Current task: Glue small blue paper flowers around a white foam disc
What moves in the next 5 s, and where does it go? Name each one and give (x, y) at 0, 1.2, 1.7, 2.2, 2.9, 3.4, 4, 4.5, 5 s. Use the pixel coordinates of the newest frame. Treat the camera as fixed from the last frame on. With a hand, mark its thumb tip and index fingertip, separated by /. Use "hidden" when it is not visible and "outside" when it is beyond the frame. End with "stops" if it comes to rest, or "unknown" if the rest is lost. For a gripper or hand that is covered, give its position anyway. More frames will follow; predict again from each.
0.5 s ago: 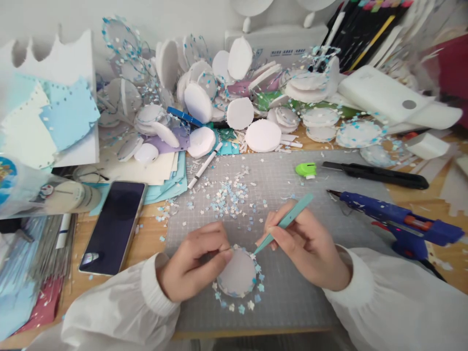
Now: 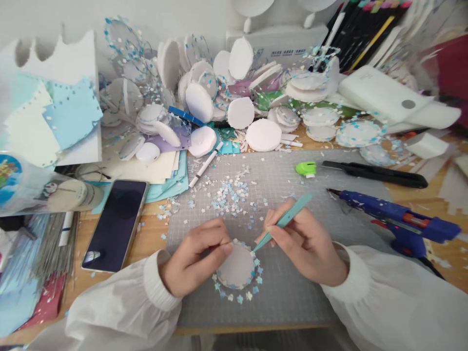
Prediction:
teal tweezers: (283, 222) (272, 217) (263, 217) (265, 219) (321, 201) (296, 218) (269, 233) (266, 236) (300, 193)
left hand: (231, 244)/(220, 265) (230, 241)/(221, 262) (229, 241)/(219, 263) (231, 240)/(221, 262) (236, 256)/(227, 269) (224, 232)/(226, 238) (229, 234)/(223, 238) (232, 245)/(222, 248) (205, 215)/(198, 234)
right hand: (271, 230)/(270, 232) (261, 222)/(262, 226) (257, 214)/(257, 220) (260, 216)/(259, 221) (297, 208)/(300, 202) (275, 220)/(289, 220) (261, 242)/(271, 238) (262, 246)/(271, 242) (288, 193)/(296, 194)

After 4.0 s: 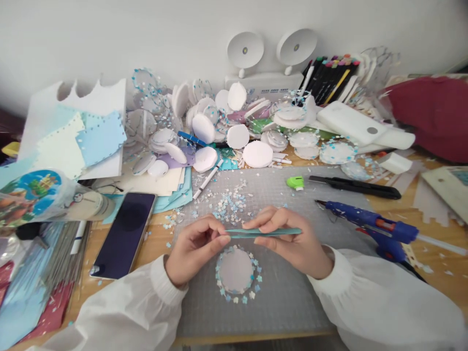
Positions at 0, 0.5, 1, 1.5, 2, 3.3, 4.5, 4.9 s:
teal tweezers: (263, 233) (261, 236) (289, 200) (286, 202) (302, 199) (275, 216) (263, 226) (264, 223)
white foam disc with flowered wire ring: (236, 270) (236, 270) (236, 270) (239, 260) (235, 289) (255, 278) stops
small blue paper flower: hidden hidden hidden hidden hidden hidden (232, 238) (225, 229)
left hand: (230, 236)/(225, 241) (232, 244)/(224, 249) (210, 220)/(203, 237) (229, 253)/(236, 240) (224, 254)/(237, 263) (216, 232)/(228, 235) (231, 240)/(231, 241) (223, 227)/(224, 235)
right hand: (258, 241)/(265, 237) (258, 245)/(265, 241) (279, 201)/(286, 201) (275, 200)/(281, 202) (284, 194)/(293, 194) (262, 215)/(266, 217) (258, 223)/(267, 230) (263, 220)/(269, 225)

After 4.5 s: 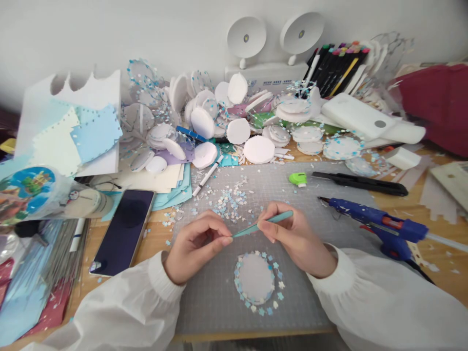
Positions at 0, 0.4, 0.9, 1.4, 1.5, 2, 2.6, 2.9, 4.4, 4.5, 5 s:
blue hot glue gun: (378, 218) (378, 218) (378, 218) (378, 218) (378, 218) (378, 218) (378, 218) (378, 218) (384, 225) (380, 221) (288, 186)
teal tweezers: (263, 224) (265, 221) (263, 225) (263, 225) (263, 225) (263, 226) (263, 225) (267, 221) (199, 274) (200, 275) (209, 276)
small blue paper flower: (232, 237) (225, 228) (228, 235) (229, 237) (229, 238) (231, 239) (231, 240) (236, 232) (217, 229) (218, 229) (231, 230)
left hand: (230, 239)/(231, 240) (222, 225)/(224, 233) (228, 233)/(227, 235) (227, 238)/(230, 228) (227, 238)/(230, 229) (230, 241)/(230, 233) (230, 241)/(230, 235) (229, 238)/(231, 233) (219, 249)/(207, 265) (220, 248)/(208, 264) (228, 251)/(218, 270)
right hand: (259, 222)/(268, 228) (264, 218)/(270, 223) (260, 224)/(268, 227) (259, 225)/(267, 229) (260, 224)/(268, 228) (260, 221)/(271, 229) (260, 221)/(271, 228) (266, 215)/(276, 223) (368, 237)/(379, 225) (364, 230)/(374, 221) (279, 203)/(290, 192)

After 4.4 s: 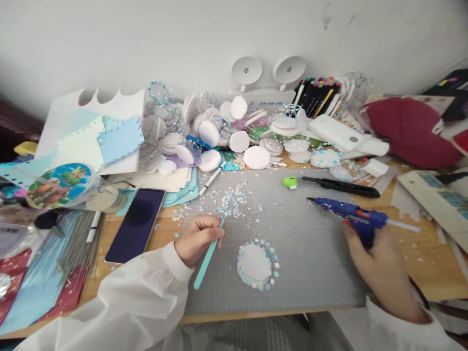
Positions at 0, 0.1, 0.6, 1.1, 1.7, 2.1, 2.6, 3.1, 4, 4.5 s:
blue hot glue gun: (354, 212) (351, 209) (283, 181) (271, 202) (275, 201) (270, 202) (273, 200) stops
teal tweezers: (209, 253) (210, 254) (217, 256) stops
small blue paper flower: (224, 217) (224, 218) (236, 219) stops
left hand: (226, 233)/(216, 247) (227, 233)/(217, 247) (234, 235)/(224, 253) (240, 239)/(226, 257) (237, 232)/(227, 254) (237, 236)/(226, 257) (234, 232)/(226, 253) (235, 234)/(225, 253) stops
right hand: (349, 229)/(358, 220) (345, 224)/(354, 217) (275, 200)/(284, 191) (265, 214)/(275, 209) (267, 212)/(276, 208) (264, 215)/(275, 210) (267, 213)/(277, 211) (273, 214)/(279, 210) stops

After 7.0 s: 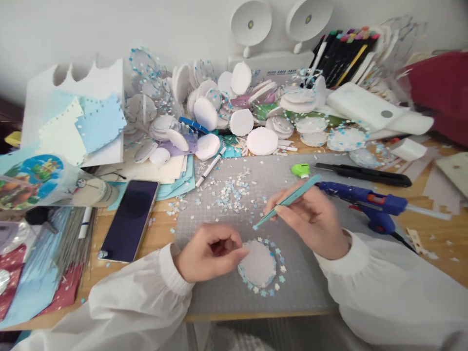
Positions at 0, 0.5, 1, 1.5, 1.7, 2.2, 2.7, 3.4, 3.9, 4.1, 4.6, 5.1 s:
teal tweezers: (287, 202) (275, 210) (274, 211) (270, 213) (268, 213) (260, 214) (260, 213) (261, 213) (274, 199) (284, 191) (278, 189) (279, 195)
white foam disc with flowered wire ring: (257, 263) (253, 264) (251, 264) (250, 263) (250, 261) (248, 261) (249, 262) (250, 262) (247, 260) (246, 261) (243, 265) (241, 263)
small blue paper flower: (255, 227) (253, 242) (251, 242) (250, 242) (249, 243) (249, 245) (250, 245) (252, 244) hidden hidden hidden hidden
left hand: (248, 251)/(238, 258) (241, 248)/(225, 260) (241, 249)/(223, 261) (239, 248)/(223, 260) (239, 249)/(223, 261) (240, 252)/(222, 263) (241, 250)/(223, 262) (242, 250)/(224, 262) (241, 247)/(224, 258) (241, 249)/(224, 258) (237, 251)/(217, 257) (240, 246)/(220, 256)
right hand: (277, 210)/(279, 207) (268, 220)/(270, 219) (266, 221)/(270, 220) (264, 223)/(266, 219) (261, 223)/(263, 219) (255, 218)/(256, 219) (256, 215)/(255, 219) (258, 215)/(257, 217) (268, 201)/(272, 199) (270, 196)/(281, 192) (264, 192)/(270, 194) (263, 193)/(272, 199)

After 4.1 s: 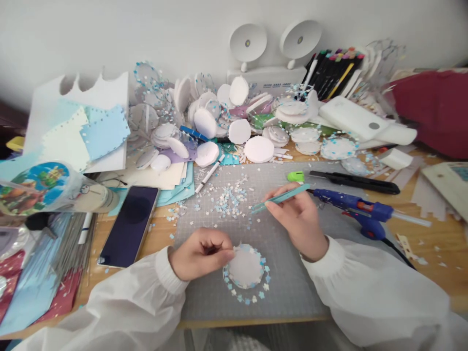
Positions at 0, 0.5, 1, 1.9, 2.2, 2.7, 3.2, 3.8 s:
teal tweezers: (280, 198) (274, 196) (275, 201) (276, 201) (272, 201) (270, 202) (277, 197) (271, 198)
left hand: (239, 254)/(223, 263) (235, 256)/(216, 262) (238, 251)/(218, 261) (243, 257)/(228, 265) (243, 258)/(228, 263) (227, 227)/(220, 256) (229, 229)/(221, 256) (232, 232)/(223, 256)
right hand: (266, 203)/(277, 199) (261, 199)/(267, 201) (260, 200)/(268, 205) (263, 197)/(270, 202) (260, 199)/(267, 205) (257, 201)/(264, 206) (262, 196)/(271, 201) (260, 197)/(266, 202)

